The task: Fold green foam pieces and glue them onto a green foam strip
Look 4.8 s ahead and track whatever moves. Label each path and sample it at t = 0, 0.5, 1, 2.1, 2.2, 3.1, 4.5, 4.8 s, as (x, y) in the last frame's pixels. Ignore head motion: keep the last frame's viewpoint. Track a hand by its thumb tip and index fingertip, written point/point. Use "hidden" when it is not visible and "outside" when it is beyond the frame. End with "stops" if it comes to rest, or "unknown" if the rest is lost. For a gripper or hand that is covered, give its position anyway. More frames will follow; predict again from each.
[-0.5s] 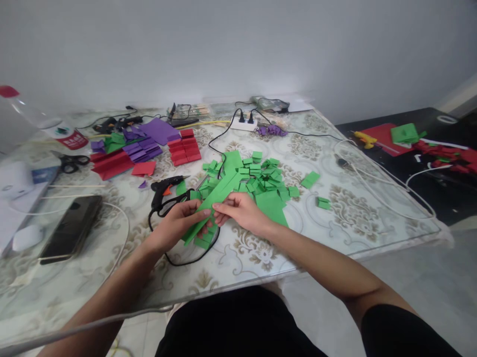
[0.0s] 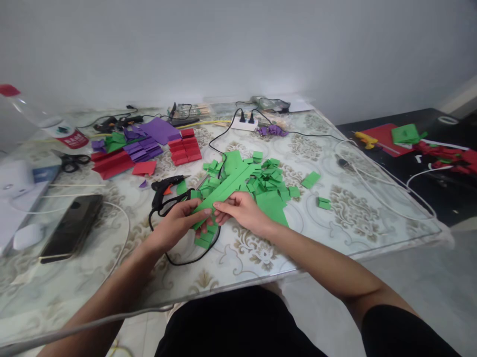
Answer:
long green foam strip: (225, 190) (228, 189) (230, 186) (231, 186) (231, 186) (223, 190) (205, 224) (223, 193)
right hand: (209, 204)/(218, 210) (207, 206)/(215, 214) (210, 203)/(217, 211) (208, 206)/(215, 214) (208, 206)/(214, 215) (230, 179)/(240, 193) (223, 186)/(233, 196) (243, 167)/(252, 178)

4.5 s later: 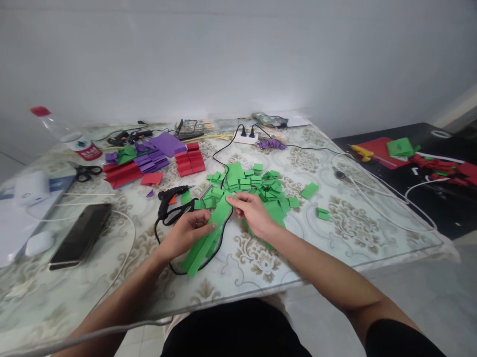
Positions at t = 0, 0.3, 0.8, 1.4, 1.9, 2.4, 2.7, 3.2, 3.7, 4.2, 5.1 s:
long green foam strip: (209, 233) (226, 203) (217, 190) (223, 235) (217, 242) (203, 253) (201, 252) (200, 250) (196, 248) (195, 248) (191, 248)
left hand: (218, 226)/(207, 230) (214, 219)/(205, 227) (191, 198)/(186, 208) (189, 211)/(193, 207) (199, 208)/(203, 203) (214, 219)/(205, 226) (210, 212)/(207, 223) (210, 212)/(211, 221) (211, 209)/(216, 222) (215, 214)/(219, 226) (218, 220)/(210, 232)
right hand: (226, 196)/(235, 206) (245, 179)/(254, 189) (247, 177)/(255, 187) (221, 218)/(215, 217) (212, 225)/(218, 221) (215, 214)/(219, 214) (215, 215)/(219, 213) (214, 219)/(220, 211) (213, 220)/(221, 211) (214, 220)/(222, 212) (216, 213)/(219, 211)

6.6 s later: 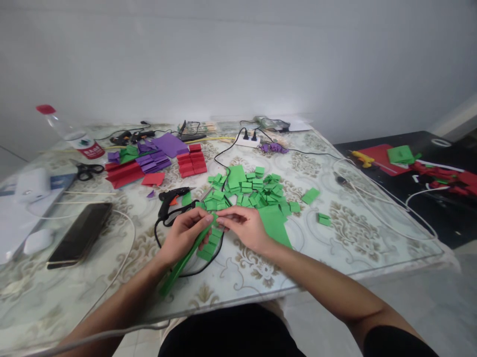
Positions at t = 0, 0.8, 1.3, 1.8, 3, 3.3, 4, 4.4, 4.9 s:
long green foam strip: (189, 252) (188, 252) (185, 253) (188, 251) (194, 249) (197, 246) stops
right hand: (216, 221)/(215, 215) (217, 222)/(215, 218) (217, 219)/(215, 215) (217, 221)/(214, 219) (217, 217)/(221, 218) (219, 212)/(223, 213) (214, 221)/(217, 219) (221, 211)/(221, 214) (214, 217)/(219, 217)

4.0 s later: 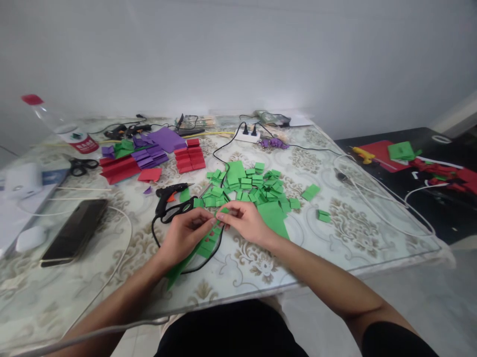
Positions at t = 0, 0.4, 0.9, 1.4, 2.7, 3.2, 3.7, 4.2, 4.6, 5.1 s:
long green foam strip: (196, 246) (195, 246) (196, 245) (206, 228) (204, 233) (203, 236) (202, 237) (200, 241) (198, 242) (214, 220)
right hand: (212, 218)/(216, 216) (220, 208)/(220, 211) (213, 215)/(218, 214) (220, 204)/(226, 209) (213, 215)/(225, 218) (216, 210)/(222, 214) (219, 206)/(223, 210) (212, 217)/(218, 218) (215, 212)/(217, 214) (236, 188)/(237, 192)

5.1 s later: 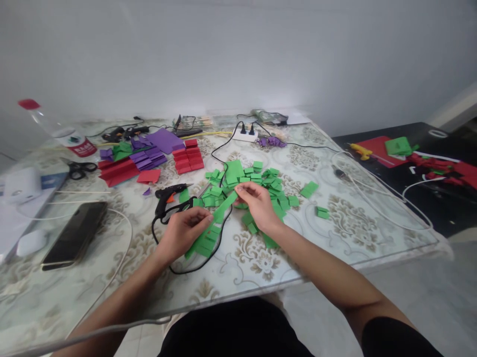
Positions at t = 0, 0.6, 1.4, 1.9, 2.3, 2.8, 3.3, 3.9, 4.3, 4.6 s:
long green foam strip: (213, 219) (195, 198) (226, 233) (231, 232) (236, 239) (237, 237) (238, 240) (237, 235) (234, 232) (233, 233)
left hand: (214, 217)/(212, 221) (182, 192)/(173, 190) (202, 203)/(199, 209) (206, 208)/(206, 214) (210, 212)/(206, 220) (212, 215)/(208, 218) (214, 217)/(210, 223) (210, 213)/(208, 220) stops
right hand: (234, 187)/(235, 191) (228, 195)/(231, 197) (210, 220)/(215, 231) (212, 215)/(215, 226) (210, 213)/(213, 220) (213, 212)/(215, 220) (212, 213)/(216, 217) (212, 215)/(214, 216) (212, 215)/(212, 220) (211, 218)/(212, 223)

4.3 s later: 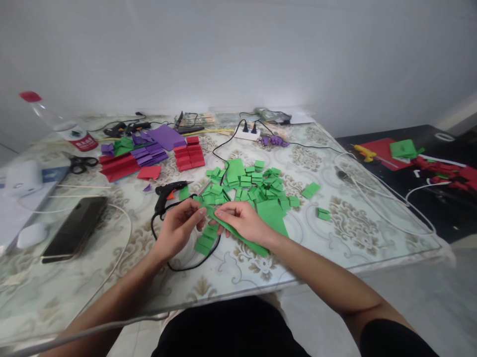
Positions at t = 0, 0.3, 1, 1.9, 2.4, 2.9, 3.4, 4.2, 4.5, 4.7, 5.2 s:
long green foam strip: (233, 231) (233, 232) (223, 224) (211, 218) (210, 218) (208, 218) (204, 212) (202, 210) (198, 215) (199, 214) (199, 210)
left hand: (207, 209)/(204, 217) (208, 208)/(206, 216) (204, 208)/(203, 213) (209, 210)/(204, 221) (186, 196)/(185, 203) (184, 195)/(182, 201) (207, 206)/(204, 214) (149, 179)/(161, 186) (209, 209)/(204, 214) (214, 212)/(209, 218) (174, 188)/(172, 194)
right hand: (212, 213)/(212, 218) (210, 217)/(211, 222) (210, 218)/(210, 223) (211, 217)/(209, 226) (211, 218)/(212, 226) (211, 219)/(212, 227) (211, 218)/(211, 225) (211, 217)/(212, 225) (208, 222)/(209, 228) (209, 219)/(211, 227) (211, 217)/(213, 224)

